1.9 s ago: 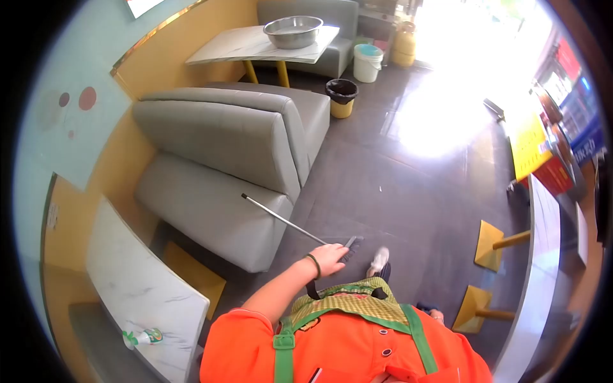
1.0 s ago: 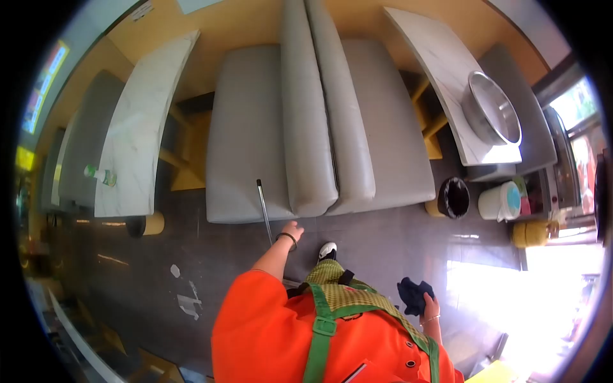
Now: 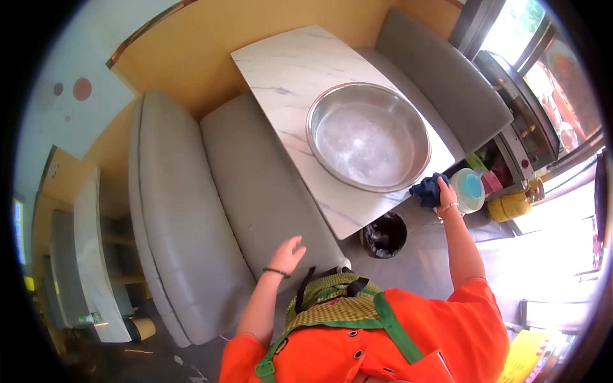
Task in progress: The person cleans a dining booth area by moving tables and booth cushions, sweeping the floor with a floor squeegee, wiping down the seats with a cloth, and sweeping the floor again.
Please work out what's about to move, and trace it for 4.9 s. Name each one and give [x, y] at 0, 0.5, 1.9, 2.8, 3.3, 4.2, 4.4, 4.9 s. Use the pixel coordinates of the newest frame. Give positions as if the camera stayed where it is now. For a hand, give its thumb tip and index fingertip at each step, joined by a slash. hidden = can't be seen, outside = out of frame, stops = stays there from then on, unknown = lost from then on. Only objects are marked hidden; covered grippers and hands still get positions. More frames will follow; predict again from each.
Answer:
dark blue cloth: [427, 190] [432, 159] [427, 153] [424, 133] [423, 122] [498, 133] [494, 139] [475, 151]
large steel basin: [368, 137] [367, 138] [368, 146] [367, 147] [372, 143] [464, 114] [463, 120] [447, 130]
left hand: [303, 252]/[299, 241] [341, 173]/[331, 170] [330, 177]/[316, 174] [317, 167]/[308, 163] [314, 164]/[309, 163] [426, 89]/[425, 95] [429, 95]/[426, 100] [420, 108]/[416, 113]
right hand: [440, 178]/[435, 177] [423, 156]/[425, 158] [420, 153]/[423, 152] [421, 140]/[420, 135] [423, 129]/[421, 125] [494, 132]/[493, 131] [491, 139]/[491, 137] [471, 150]/[472, 149]

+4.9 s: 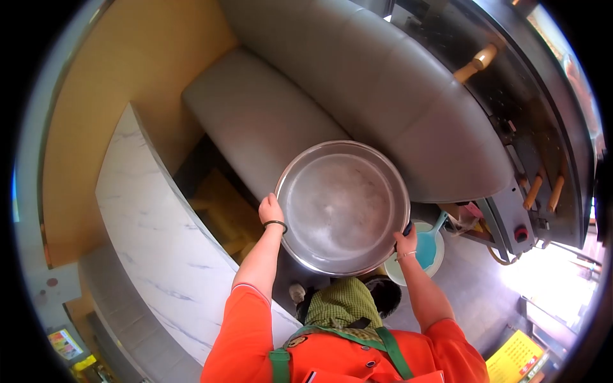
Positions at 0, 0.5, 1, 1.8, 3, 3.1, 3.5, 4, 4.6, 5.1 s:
dark blue cloth: [407, 230] [408, 216] [393, 255] [292, 317] outside outside outside outside outside outside
white marble-top table: [168, 249] [168, 249] [168, 249] [173, 281] [263, 381] outside outside outside outside [367, 354]
left hand: [271, 193]/[273, 198] [286, 190]/[280, 188] [242, 298]/[231, 284] [196, 362]/[204, 360] outside outside outside outside outside outside
right hand: [396, 233]/[403, 222] [398, 215]/[408, 210] [397, 244]/[404, 242] [276, 318]/[292, 308] outside outside outside outside outside outside

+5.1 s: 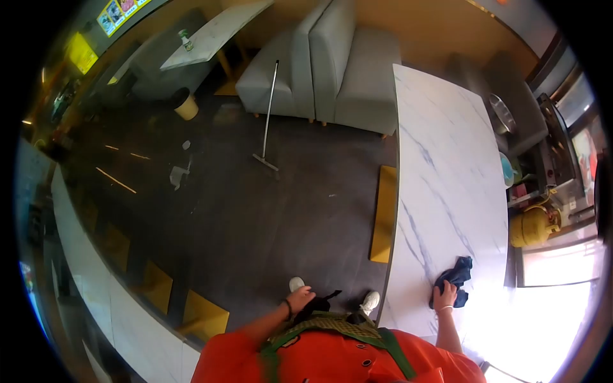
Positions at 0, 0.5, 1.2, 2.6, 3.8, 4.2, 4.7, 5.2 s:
long-handled floor brush: [268, 115] [268, 115] [268, 115] [316, 111] [362, 107] [356, 102] [350, 107] [354, 118]
gray padded booth bench: [283, 72] [283, 72] [283, 72] [283, 72] [292, 23] [269, 31] [282, 11] [282, 11]
gray padded booth bench: [352, 72] [352, 72] [352, 72] [352, 72] [352, 72] [352, 72] [352, 72] [368, 62]
left hand: [314, 295]/[310, 288] [258, 185]/[257, 184] [268, 83]/[258, 81] [320, 56]/[323, 55] [285, 33]/[286, 31] [231, 48]/[233, 43] [315, 18]/[315, 11] [336, 27]/[335, 19]
right hand: [441, 289]/[451, 281] [410, 185]/[416, 177] [349, 111]/[355, 114] [316, 68]/[314, 73] [355, 74]/[358, 74] [349, 75]/[352, 73] [342, 75]/[343, 74] [351, 85]/[353, 85]

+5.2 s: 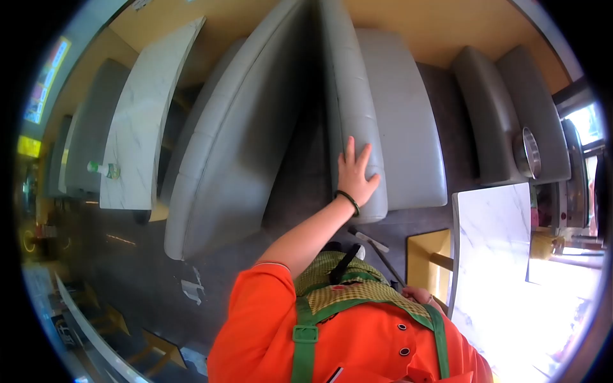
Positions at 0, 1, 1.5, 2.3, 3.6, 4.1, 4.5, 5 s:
long-handled floor brush: [393, 271] [411, 303] [440, 259] [450, 138] [399, 23] [361, 21] [384, 30] [367, 27]
gray padded booth bench: [383, 120] [350, 140] [335, 131] [325, 114] [339, 64] stops
left hand: [376, 177]/[370, 147] [315, 253]/[314, 247] [253, 219]/[253, 197] [266, 158]/[231, 136] outside outside stops
right hand: [403, 290]/[407, 290] [408, 307]/[411, 310] [437, 254]/[441, 259] [445, 137]/[447, 138] [408, 24]/[409, 26] [377, 18]/[377, 19] [387, 31]/[388, 31] [371, 24]/[372, 23]

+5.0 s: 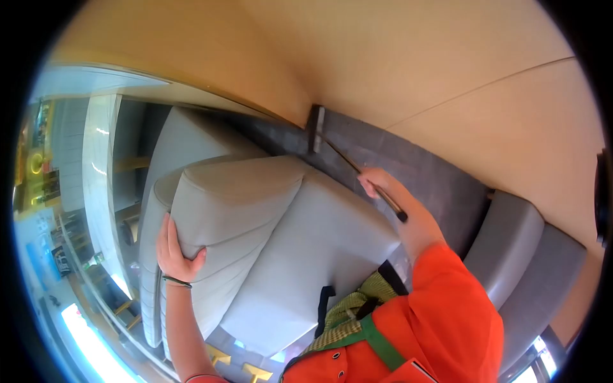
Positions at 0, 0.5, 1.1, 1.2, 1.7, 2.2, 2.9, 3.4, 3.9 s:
long-handled floor brush: [356, 169] [359, 183] [438, 240] [440, 253] [434, 280] [418, 283] [469, 262] [435, 327] [496, 247]
left hand: [204, 246]/[171, 219] [205, 247]/[170, 219] [200, 247]/[171, 223] [199, 248]/[170, 223] [197, 246]/[172, 223] [203, 246]/[178, 223] [360, 286]/[375, 269] [474, 242]/[482, 230] [499, 202]/[501, 194]
right hand: [360, 180]/[364, 180] [365, 194]/[362, 188] [438, 254]/[439, 243] [439, 264]/[440, 253] [431, 288]/[433, 281] [418, 294]/[418, 285] [468, 270]/[466, 264] [434, 331]/[430, 328] [496, 253]/[491, 247]

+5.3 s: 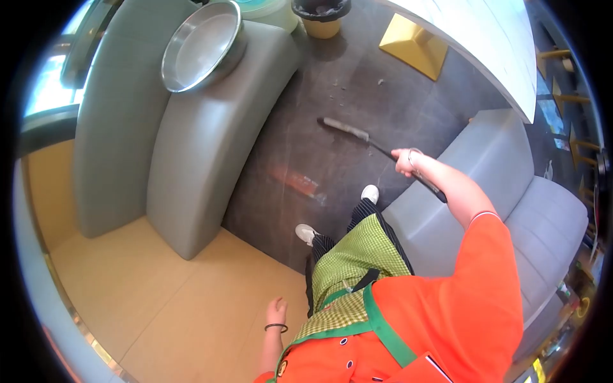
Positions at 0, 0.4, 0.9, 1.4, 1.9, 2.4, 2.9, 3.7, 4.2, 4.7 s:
long-handled floor brush: [396, 159] [438, 200] [432, 139] [381, 189] [360, 126] [379, 134] [404, 83] [403, 96] [390, 107] [451, 128]
left hand: [284, 303]/[279, 298] [296, 284]/[291, 278] [297, 276]/[292, 271] [254, 195]/[253, 191] [225, 182]/[225, 180] [232, 171]/[233, 169] [265, 182]/[264, 181] [249, 181]/[249, 179] [236, 154]/[236, 153] [264, 136]/[263, 135]
right hand: [400, 171]/[393, 155] [450, 204]/[436, 193] [448, 153]/[431, 139] [398, 245]/[401, 234] [365, 163]/[372, 152] [383, 198]/[389, 190] [419, 118]/[420, 113] [391, 104]/[402, 107] [383, 142]/[395, 137] [440, 142]/[447, 144]

